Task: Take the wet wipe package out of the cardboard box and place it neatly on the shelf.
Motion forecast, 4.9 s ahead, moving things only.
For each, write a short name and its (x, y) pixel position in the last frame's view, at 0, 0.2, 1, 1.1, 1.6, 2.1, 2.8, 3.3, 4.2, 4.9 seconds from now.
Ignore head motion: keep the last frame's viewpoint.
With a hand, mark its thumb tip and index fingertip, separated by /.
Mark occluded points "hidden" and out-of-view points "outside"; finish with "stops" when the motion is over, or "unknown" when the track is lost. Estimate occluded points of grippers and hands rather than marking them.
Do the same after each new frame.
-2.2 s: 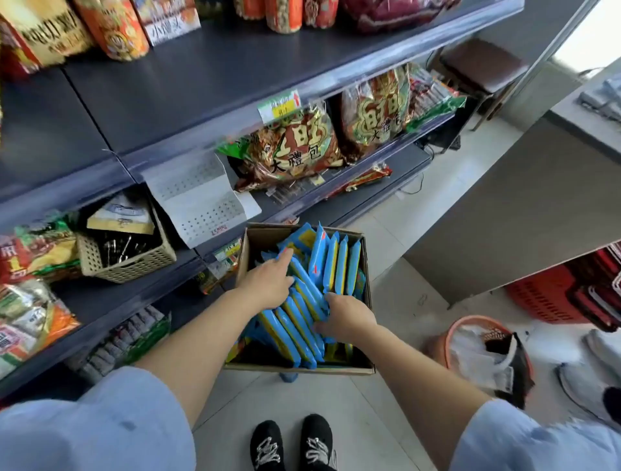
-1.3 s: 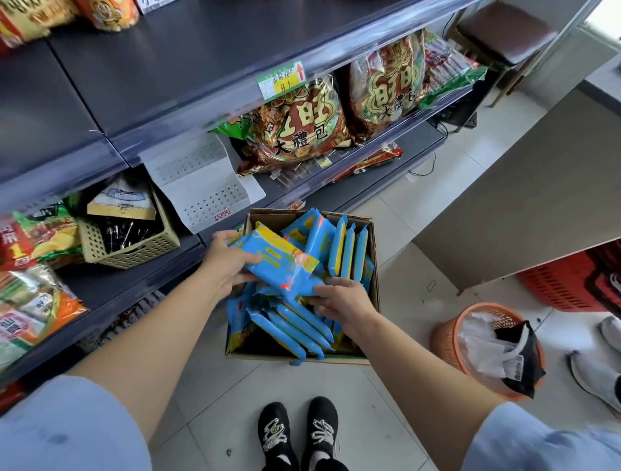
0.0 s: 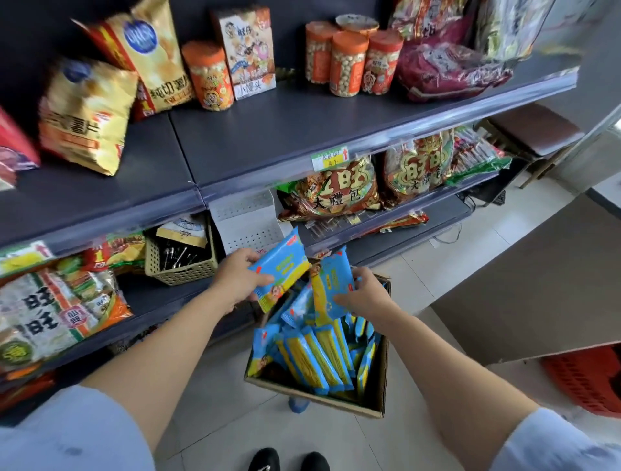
blue and yellow wet wipe pack: (281, 269) (252, 246) outside outside hidden hidden outside outside outside outside
blue and yellow wet wipe pack: (332, 285) (318, 258) (37, 159) outside outside outside outside outside outside outside
left hand: (272, 280)/(261, 261) (233, 247)/(225, 229) outside outside unknown
right hand: (334, 296)/(348, 275) (326, 261)/(332, 242) (62, 121)/(65, 95) outside unknown

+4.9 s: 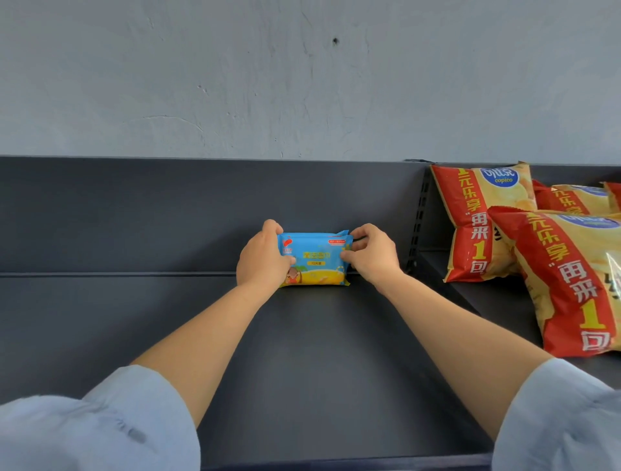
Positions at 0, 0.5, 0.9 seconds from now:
left hand: (291, 256)/(279, 234) (290, 262)/(279, 234) (280, 271)/(272, 231)
right hand: (342, 251)/(352, 236) (341, 253)/(351, 232) (347, 264)/(357, 235)

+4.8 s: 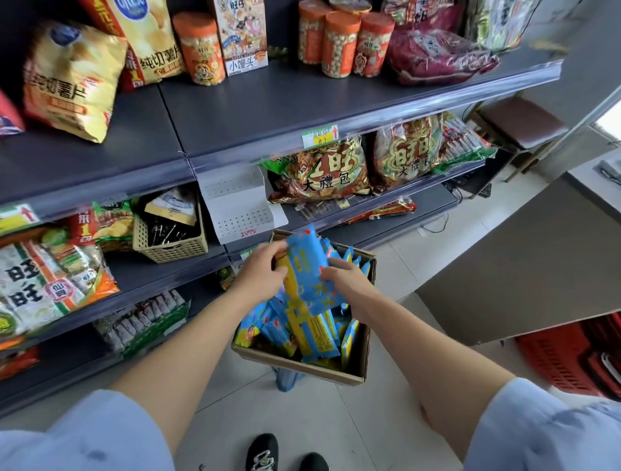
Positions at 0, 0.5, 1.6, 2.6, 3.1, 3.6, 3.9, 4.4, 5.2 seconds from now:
blue and yellow wet wipe pack: (294, 267) (261, 239) hidden outside outside outside outside outside outside
blue and yellow wet wipe pack: (313, 272) (303, 253) outside outside outside outside outside outside hidden
left hand: (284, 269)/(292, 244) (253, 246)/(241, 229) unknown
right hand: (319, 272)/(318, 262) (303, 241)/(305, 228) outside outside outside outside outside outside outside

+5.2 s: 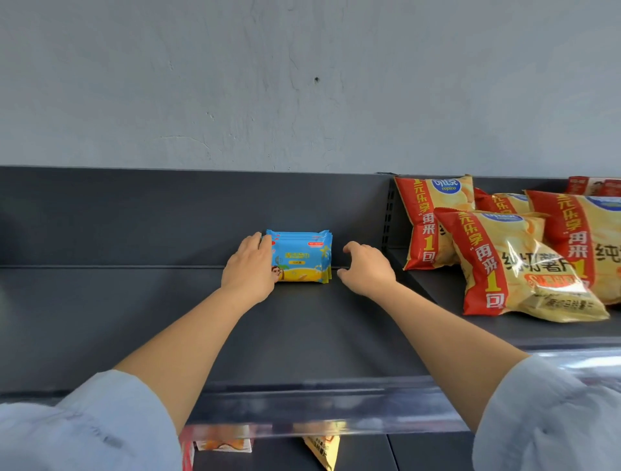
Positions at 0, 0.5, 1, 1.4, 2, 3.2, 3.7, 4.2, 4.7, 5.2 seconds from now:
left hand: (278, 273)/(266, 233) (260, 301)/(258, 256) (305, 420)/(312, 366) outside outside outside outside outside outside outside
right hand: (340, 268)/(346, 244) (355, 309)/(365, 276) outside/(482, 419) outside outside outside outside outside outside outside

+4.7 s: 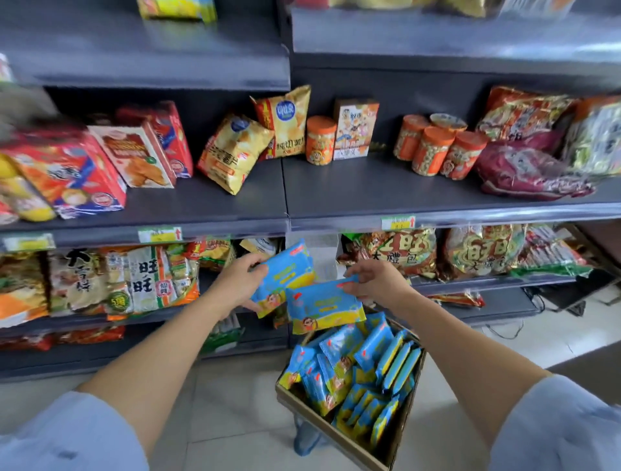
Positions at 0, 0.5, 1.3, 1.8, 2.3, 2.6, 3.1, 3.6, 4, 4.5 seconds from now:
blue and yellow wet wipe pack: (281, 278) (156, 200) outside outside outside outside outside outside stops
blue and yellow wet wipe pack: (326, 304) (250, 216) outside outside outside outside outside outside hidden hidden
left hand: (266, 264)/(270, 259) (126, 184)/(126, 178) outside outside outside outside outside outside outside (125, 10)/outside
right hand: (344, 289)/(349, 281) (269, 196)/(274, 188) outside outside outside outside outside outside outside (217, 8)/outside

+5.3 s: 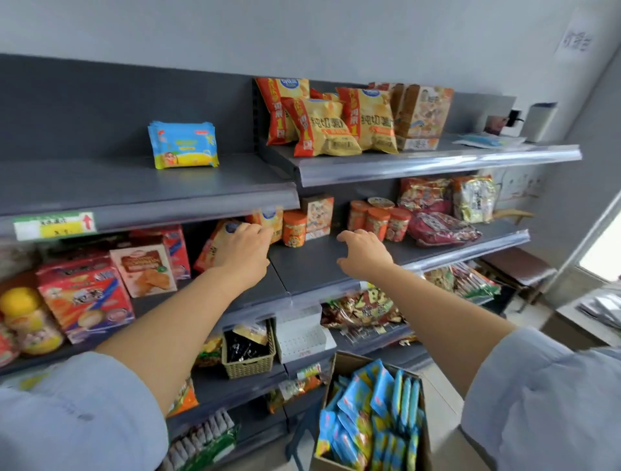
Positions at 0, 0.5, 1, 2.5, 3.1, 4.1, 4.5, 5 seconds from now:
blue and yellow wet wipe pack: hidden hidden hidden (342, 361) (281, 311) (131, 161) (158, 132) (169, 141)
blue and yellow wet wipe pack: hidden hidden hidden (369, 377) (322, 318) (186, 183) (188, 157) (195, 156)
left hand: (267, 256)/(267, 233) (341, 341)/(340, 316) (352, 377)/(347, 364) (332, 357)/(332, 354) (269, 305)/(274, 300) (117, 150)/(114, 140) (143, 130)/(141, 122) (158, 138)/(158, 131)
right hand: (341, 257)/(340, 233) (392, 343)/(386, 324) (389, 375)/(382, 357) (373, 366)/(368, 360) (331, 302)/(335, 292) (210, 160)/(219, 152) (206, 137)/(215, 131) (212, 139)/(218, 134)

